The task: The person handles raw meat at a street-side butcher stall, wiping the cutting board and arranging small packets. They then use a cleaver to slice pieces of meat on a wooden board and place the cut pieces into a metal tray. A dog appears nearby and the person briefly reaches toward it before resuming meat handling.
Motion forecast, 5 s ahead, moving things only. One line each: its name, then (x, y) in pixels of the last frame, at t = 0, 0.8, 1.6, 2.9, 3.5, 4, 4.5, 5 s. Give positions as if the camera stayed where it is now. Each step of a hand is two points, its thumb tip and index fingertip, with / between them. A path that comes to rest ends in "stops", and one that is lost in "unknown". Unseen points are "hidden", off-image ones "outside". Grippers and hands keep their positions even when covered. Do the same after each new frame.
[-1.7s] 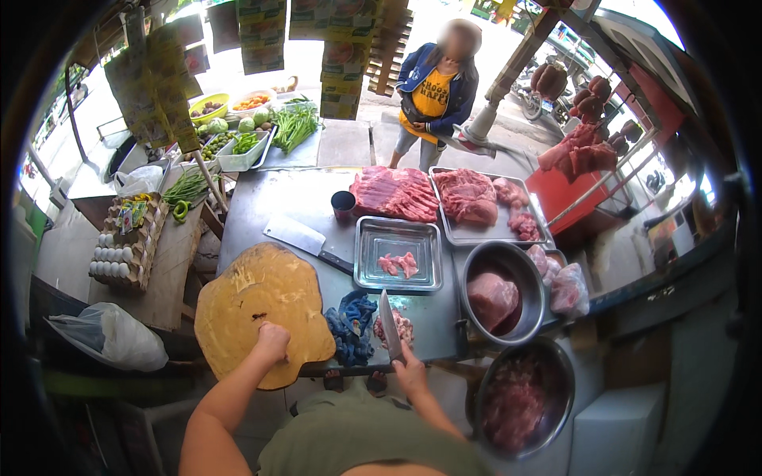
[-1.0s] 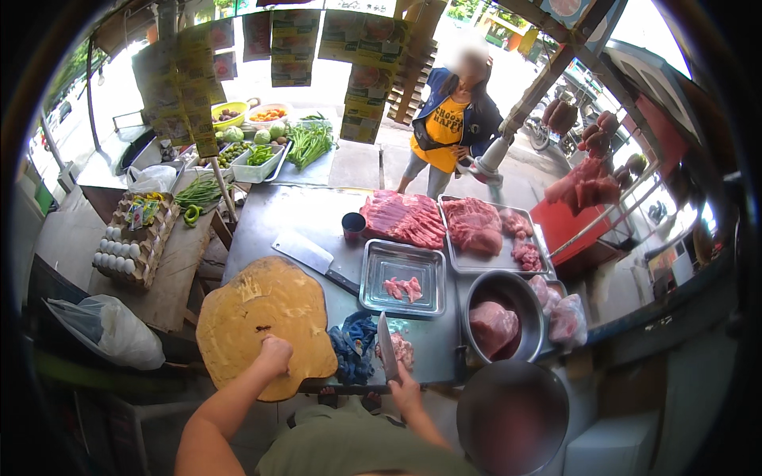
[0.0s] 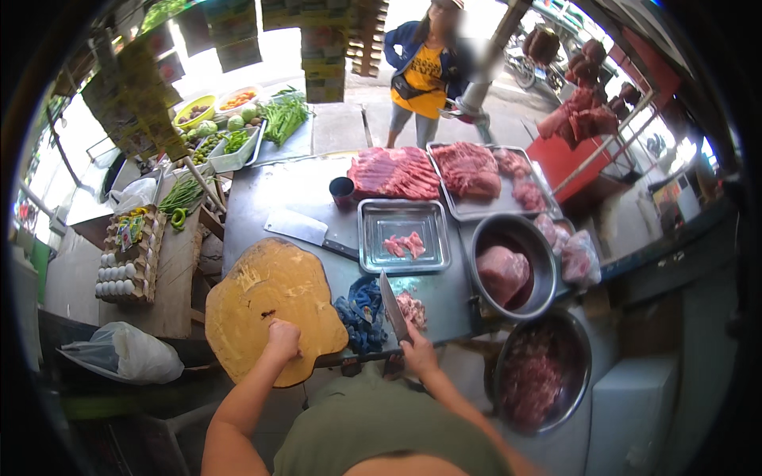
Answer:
black-handled pointed knife: (396, 314) (456, 294) stops
left hand: (299, 354)/(287, 340) (343, 322)/(334, 320) (494, 283)/(487, 269) (489, 277)/(482, 270) (497, 278)/(467, 267) (495, 278)/(482, 271) (507, 276)/(503, 272) (435, 271)/(429, 277)
right hand: (402, 342)/(408, 319) (439, 327)/(447, 303) (486, 317)/(484, 323) (506, 273)/(504, 263) (508, 265)/(504, 262) (512, 268)/(506, 260) (514, 264)/(508, 256) (521, 255)/(520, 244)

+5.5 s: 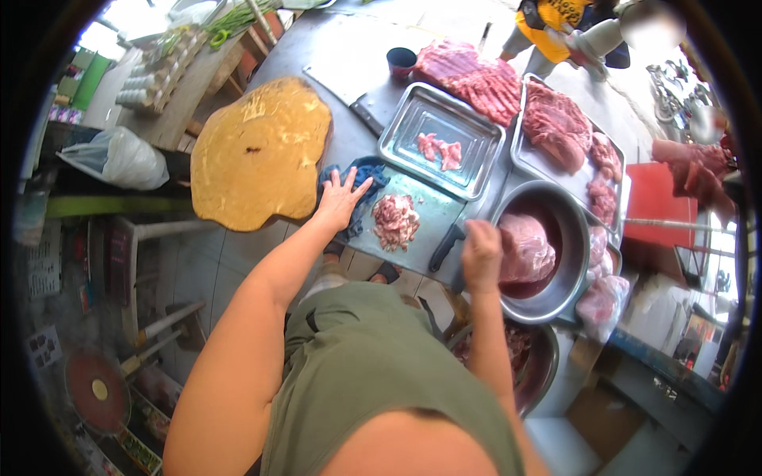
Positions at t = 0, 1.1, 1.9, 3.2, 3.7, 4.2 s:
left hand: (344, 222)/(367, 180) (315, 199)/(324, 162) (288, 199)/(284, 157) unknown
right hand: (473, 240)/(471, 224) (357, 204)/(359, 172) (348, 210)/(348, 178) (351, 206)/(347, 178) (345, 201)/(349, 181) (338, 194)/(344, 183)

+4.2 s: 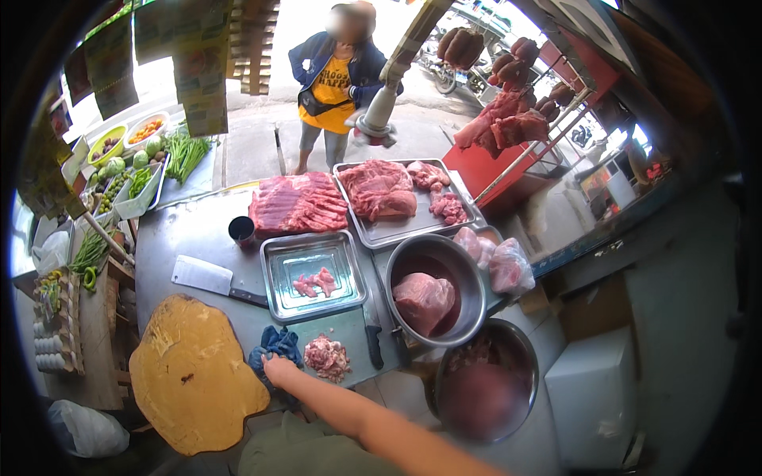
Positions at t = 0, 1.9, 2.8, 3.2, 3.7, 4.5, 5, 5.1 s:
crumpled blue cloth: (275, 353) (287, 340) (279, 361) (276, 355) (274, 347) stops
right hand: (269, 368)/(266, 356) (280, 370)/(272, 341) (276, 365)/(269, 355) (268, 366)/(251, 351) (273, 359)/(257, 339) (282, 381)/(279, 377) (276, 391)/(274, 389) (274, 392)/(271, 390)

